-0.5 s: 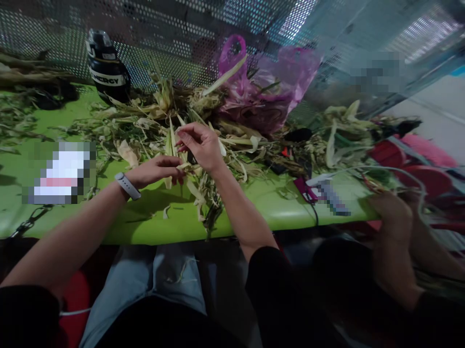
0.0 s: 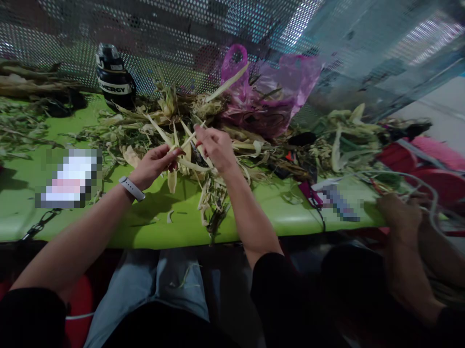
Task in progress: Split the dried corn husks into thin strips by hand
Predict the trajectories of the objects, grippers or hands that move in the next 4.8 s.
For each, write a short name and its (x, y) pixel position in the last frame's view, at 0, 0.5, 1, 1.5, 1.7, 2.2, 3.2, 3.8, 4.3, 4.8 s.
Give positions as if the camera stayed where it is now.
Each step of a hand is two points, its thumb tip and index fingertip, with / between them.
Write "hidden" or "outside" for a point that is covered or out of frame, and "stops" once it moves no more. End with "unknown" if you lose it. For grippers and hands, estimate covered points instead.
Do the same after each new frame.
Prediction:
pale corn husk strips: (177, 150) (176, 146) (170, 142) (164, 137) (169, 142) (164, 143) (184, 169) (170, 140) (169, 143) (167, 143)
left hand: (183, 152)/(181, 158) (177, 147)/(178, 151) (174, 142)/(177, 142) (166, 132)/(168, 134) (172, 139)/(170, 143) (170, 142)/(167, 142) (196, 168)/(191, 179) (175, 143)/(180, 137) (177, 145)/(179, 139) (173, 142)/(176, 139)
right hand: (196, 127)/(193, 141) (208, 119)/(206, 127) (162, 161)/(167, 163) (165, 159)/(173, 164) (179, 136)/(180, 153) (187, 134)/(189, 132) (186, 140)/(184, 137) (172, 161)/(173, 163) (166, 169)/(168, 176) (166, 176)/(169, 179)

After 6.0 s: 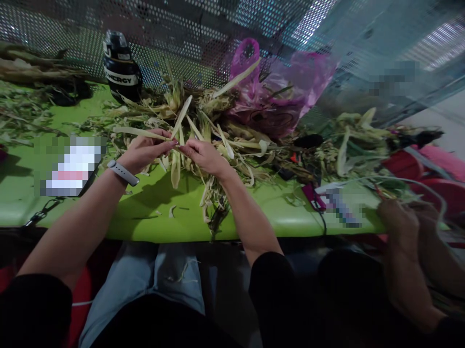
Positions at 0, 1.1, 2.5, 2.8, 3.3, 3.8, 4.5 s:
pale corn husk strips: (173, 140) (188, 169) (172, 133) (174, 135) (173, 136) (165, 128) (169, 132)
left hand: (179, 144)/(174, 144) (200, 170)/(190, 184) (174, 134)/(175, 131) (179, 137)/(178, 140) (171, 135)/(174, 135) (170, 128)/(168, 125) (173, 135)/(170, 132)
right hand: (179, 148)/(189, 157) (183, 137)/(186, 145) (176, 144)/(183, 145) (182, 139)/(177, 130) (179, 140)/(176, 146) (182, 142)/(181, 142) (178, 140)/(178, 145)

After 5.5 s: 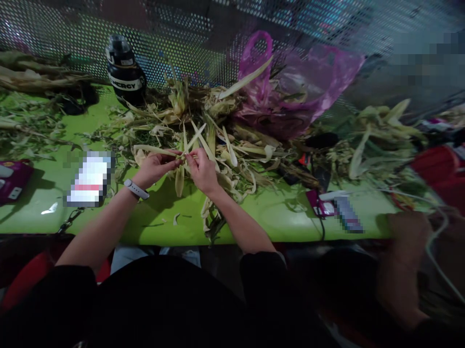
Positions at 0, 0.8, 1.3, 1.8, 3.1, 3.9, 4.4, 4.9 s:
pale corn husk strips: (182, 157) (182, 157) (175, 152) (171, 146) (178, 156) (180, 157) (181, 158) (182, 162)
left hand: (183, 164)/(182, 156) (179, 161)/(181, 155) (176, 154)/(168, 145) (171, 152)/(171, 148) (179, 159)/(173, 153) (181, 159)/(173, 154) (181, 161)/(175, 154) (185, 170)/(183, 166)
right hand: (186, 155)/(189, 157) (185, 156)/(186, 158) (180, 158)/(191, 145) (181, 164)/(180, 166) (184, 164)/(182, 161) (183, 156)/(187, 160) (181, 159)/(189, 151) (181, 158)/(184, 157)

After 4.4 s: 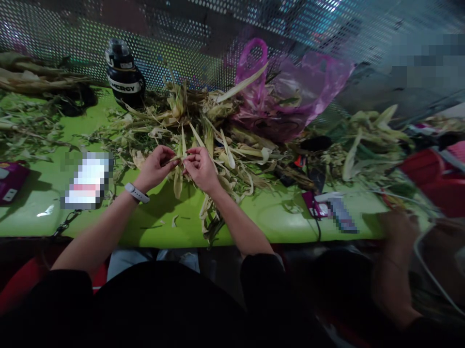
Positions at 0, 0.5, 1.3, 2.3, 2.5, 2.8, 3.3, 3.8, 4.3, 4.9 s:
pale corn husk strips: (180, 159) (181, 163) (191, 184) (185, 170) (186, 170) (181, 161) (178, 159) (169, 151) (172, 153) (186, 177)
left hand: (180, 163)/(174, 156) (184, 172)/(182, 168) (191, 189)/(193, 187) (187, 164)/(181, 172) (190, 166)/(182, 175) (183, 159)/(178, 166) (182, 158)/(171, 166) (172, 151)/(176, 149) (176, 155)/(179, 153) (191, 176)/(185, 183)
right hand: (181, 161)/(188, 153) (180, 160)/(183, 159) (191, 151)/(193, 154) (188, 150)/(186, 157) (195, 146)/(192, 152) (199, 149)/(194, 147) (189, 157)/(185, 163) (182, 161)/(186, 173) (171, 174)/(177, 179) (197, 158)/(193, 162)

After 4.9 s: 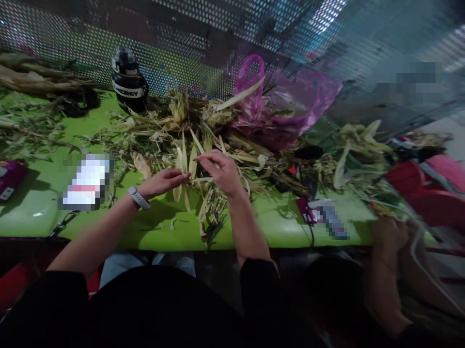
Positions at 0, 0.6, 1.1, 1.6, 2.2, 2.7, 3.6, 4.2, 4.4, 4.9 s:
pale corn husk strips: (187, 180) (190, 182) (188, 176) (185, 171) (189, 182) (187, 173) (180, 158) (178, 159) (178, 158) (178, 163)
left hand: (192, 178)/(186, 186) (198, 184)/(195, 192) (191, 170)/(188, 177) (187, 164)/(186, 171) (198, 188)/(191, 195) (189, 167)/(190, 174) (179, 158)/(183, 156) (181, 161)/(184, 156) (177, 158)/(179, 156) (183, 162)/(178, 165)
right hand: (199, 161)/(195, 166) (186, 162)/(188, 167) (192, 164)/(198, 171) (202, 148)/(201, 156) (182, 168)/(182, 170) (194, 164)/(197, 174) (206, 153)/(208, 165) (175, 179)/(183, 185) (182, 165)/(188, 179) (191, 155)/(190, 171)

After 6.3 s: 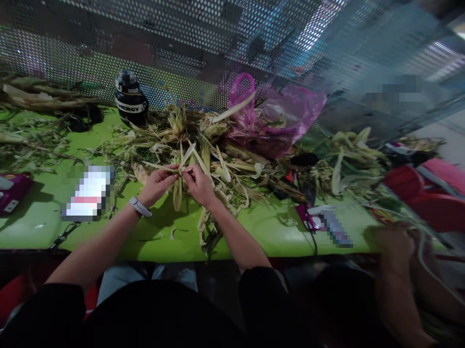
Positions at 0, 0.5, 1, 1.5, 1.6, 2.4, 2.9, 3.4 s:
left hand: (180, 176)/(181, 167) (176, 169)/(173, 164) (177, 181)/(180, 178) (182, 175)/(179, 170) (180, 173)/(176, 168) (179, 171)/(176, 167) (177, 171)/(174, 168) (179, 172)/(178, 175)
right hand: (183, 172)/(184, 174) (181, 174)/(182, 169) (181, 175)/(184, 175) (185, 171)/(186, 166) (184, 172)/(185, 163) (182, 179)/(181, 171) (175, 180)/(177, 174) (178, 172)/(181, 179)

